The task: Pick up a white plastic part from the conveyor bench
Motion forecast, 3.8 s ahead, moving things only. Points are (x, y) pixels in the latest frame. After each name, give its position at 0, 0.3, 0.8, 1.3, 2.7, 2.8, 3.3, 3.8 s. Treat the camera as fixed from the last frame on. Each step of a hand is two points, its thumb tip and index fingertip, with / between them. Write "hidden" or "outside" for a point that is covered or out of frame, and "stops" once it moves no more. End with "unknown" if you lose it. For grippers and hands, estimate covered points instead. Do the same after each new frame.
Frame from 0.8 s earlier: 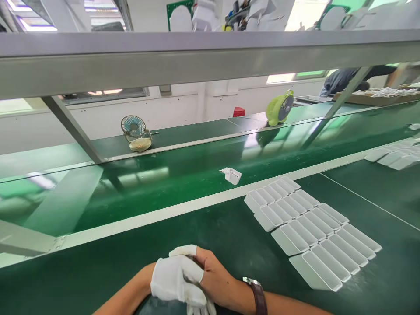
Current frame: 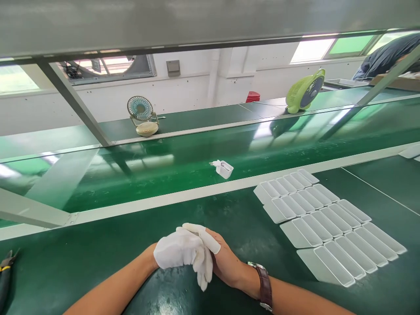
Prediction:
left hand: (202, 239)/(203, 268) (199, 231)/(199, 268) (189, 209)/(211, 258) (178, 198)/(208, 225) (181, 205)/(213, 210) (181, 205)/(212, 210) (179, 204)/(210, 208) (184, 221)/(210, 259)
right hand: (197, 229)/(182, 229) (197, 226)/(182, 227) (201, 222)/(183, 230) (210, 210)/(193, 213) (205, 217)/(207, 236) (204, 219)/(208, 240) (203, 219)/(204, 232) (204, 224)/(207, 235)

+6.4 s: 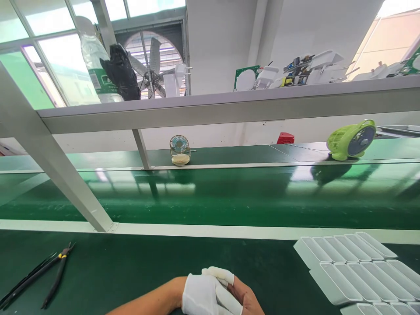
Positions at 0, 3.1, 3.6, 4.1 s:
left hand: outside/(236, 311) outside/(234, 307) outside/(234, 309) outside

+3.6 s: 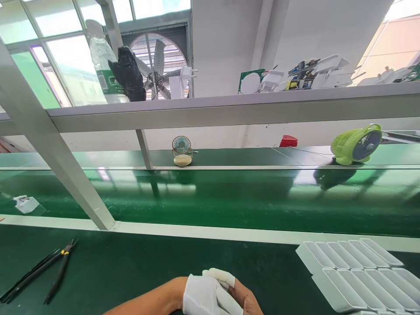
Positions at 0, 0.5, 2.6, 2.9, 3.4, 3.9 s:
small white plastic shell: hidden hidden (263, 273) (224, 258) (219, 249) (221, 254)
left hand: outside/(234, 312) outside (263, 279)/(251, 274) (215, 257)/(221, 234) (229, 258)/(224, 235) (228, 266)/(224, 239)

